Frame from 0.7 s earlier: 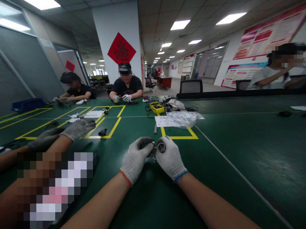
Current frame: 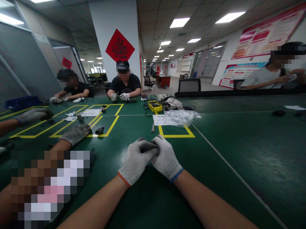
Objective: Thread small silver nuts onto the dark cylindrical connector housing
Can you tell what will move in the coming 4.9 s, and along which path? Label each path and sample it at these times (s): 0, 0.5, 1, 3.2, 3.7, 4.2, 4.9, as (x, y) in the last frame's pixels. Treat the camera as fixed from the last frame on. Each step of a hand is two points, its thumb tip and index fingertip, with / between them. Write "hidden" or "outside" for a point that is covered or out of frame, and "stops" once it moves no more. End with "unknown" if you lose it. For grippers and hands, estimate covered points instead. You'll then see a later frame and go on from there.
dark cylindrical connector housing: (157, 149) (155, 149) (160, 144) (163, 143) (163, 142) (161, 142) (159, 142)
left hand: (157, 149)/(158, 150) (156, 149)/(158, 150) (163, 157)/(164, 148) unknown
right hand: (152, 149)/(152, 150) (151, 150)/(151, 150) (156, 144)/(156, 147) (156, 141)/(159, 136) (156, 140)/(158, 136) (156, 141)/(157, 141) (162, 139)/(157, 138)

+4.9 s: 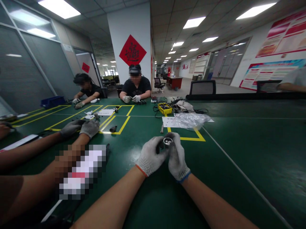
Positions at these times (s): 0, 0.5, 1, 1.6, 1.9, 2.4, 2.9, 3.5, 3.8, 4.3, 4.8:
dark cylindrical connector housing: (167, 142) (161, 138) (147, 139) (146, 142) (145, 139) (145, 126) (143, 111) hidden hidden hidden hidden
left hand: (167, 149)/(168, 142) (161, 143)/(162, 135) (145, 143)/(148, 136) (147, 148)/(145, 143) (148, 146)/(147, 141) (151, 131)/(148, 127) (148, 124)/(145, 121) (148, 124)/(145, 124) (148, 124)/(144, 124) (147, 124)/(144, 124) (128, 127)/(124, 123)
right hand: (170, 139)/(166, 138) (173, 138)/(172, 128) (183, 134)/(182, 130) (185, 134)/(181, 132) (180, 135)/(177, 133) (180, 134)/(177, 135) (181, 134)/(179, 135) (178, 134)/(176, 135) stops

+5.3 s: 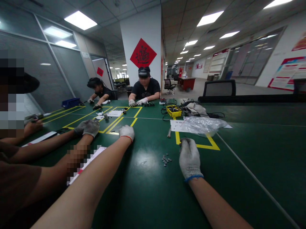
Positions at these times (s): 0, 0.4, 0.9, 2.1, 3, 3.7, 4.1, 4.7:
dark cylindrical connector housing: hidden hidden (146, 141) (172, 142) (177, 143) (181, 142) (177, 142) (174, 144)
left hand: (131, 130)/(130, 131) (140, 134)/(138, 132) (145, 140)/(143, 136) (143, 128)/(134, 124) (129, 129)/(117, 130) (163, 151)/(162, 145) (156, 150)/(166, 145) (157, 150)/(158, 150)
right hand: (183, 139)/(180, 142) (182, 139)/(179, 142) (178, 140)/(177, 142) (169, 143)/(171, 138) (171, 142)/(174, 139) (174, 140)/(176, 139) (172, 141)/(172, 140) (170, 146)/(170, 140)

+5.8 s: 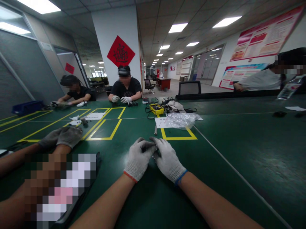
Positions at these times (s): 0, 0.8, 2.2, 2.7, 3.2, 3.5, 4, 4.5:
left hand: (153, 146)/(155, 147) (150, 144)/(150, 140) (147, 150)/(148, 150) (148, 150)/(148, 150) (151, 144)/(152, 143) (156, 150)/(159, 149) (154, 151)/(157, 152) (144, 145)/(145, 142)
right hand: (156, 151)/(148, 139) (157, 150)/(150, 140) (159, 150)/(154, 144) (157, 153)/(153, 149) (157, 151)/(154, 148) (155, 152)/(153, 150) (153, 154)/(151, 152) (159, 149)/(157, 145)

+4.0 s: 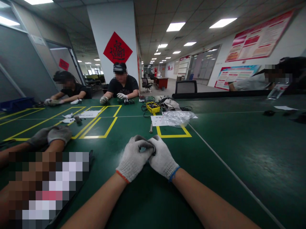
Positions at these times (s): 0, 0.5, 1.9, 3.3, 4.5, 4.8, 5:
dark cylindrical connector housing: (153, 150) (156, 143) (154, 145) (162, 140) (152, 146) stops
left hand: (149, 149)/(152, 149) (139, 144)/(141, 140) (143, 144)/(144, 145) (137, 146)/(139, 146) (150, 147)/(153, 147) stops
right hand: (148, 152)/(146, 150) (154, 147)/(152, 143) (148, 145)/(148, 143) (156, 141)/(156, 140) (148, 150)/(147, 148) stops

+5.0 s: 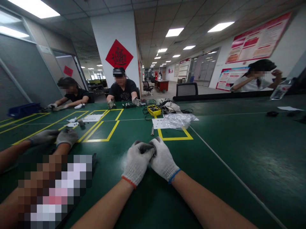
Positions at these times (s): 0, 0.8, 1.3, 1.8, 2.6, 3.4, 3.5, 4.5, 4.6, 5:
left hand: (151, 150)/(153, 150) (150, 149)/(153, 148) (150, 152)/(151, 154) (153, 153)/(154, 155) (154, 154)/(152, 156) (153, 154)/(153, 155) stops

